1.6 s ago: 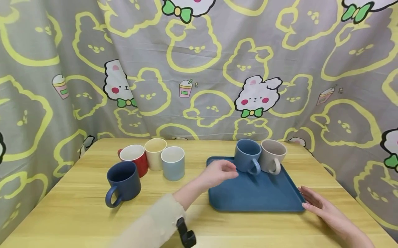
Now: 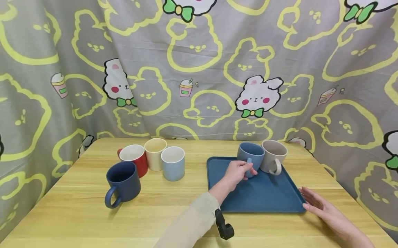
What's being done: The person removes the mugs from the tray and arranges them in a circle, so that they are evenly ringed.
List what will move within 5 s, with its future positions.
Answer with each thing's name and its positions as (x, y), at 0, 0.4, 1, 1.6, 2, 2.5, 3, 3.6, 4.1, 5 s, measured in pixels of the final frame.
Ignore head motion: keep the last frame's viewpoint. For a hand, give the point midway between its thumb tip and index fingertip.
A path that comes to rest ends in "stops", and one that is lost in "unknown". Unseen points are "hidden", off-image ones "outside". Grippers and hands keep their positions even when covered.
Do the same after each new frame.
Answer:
steel blue rounded mug: (251, 158) (244, 156) (212, 154) (192, 165) (184, 180) (174, 188) (173, 185) (171, 189) stops
left hand: (255, 168) (241, 169) (206, 172) (188, 184) (177, 202) (169, 210) (167, 206) (202, 181) (265, 173) (281, 169)

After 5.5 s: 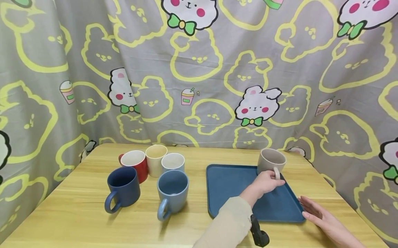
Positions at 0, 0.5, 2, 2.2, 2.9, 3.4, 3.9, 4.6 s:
taupe mug: (271, 163) (272, 166) (243, 148) (226, 144) (165, 147) (139, 165) (134, 182) hidden
left hand: (285, 182) (277, 178) (235, 160) (216, 157) (153, 163) (120, 186) (114, 204) unknown

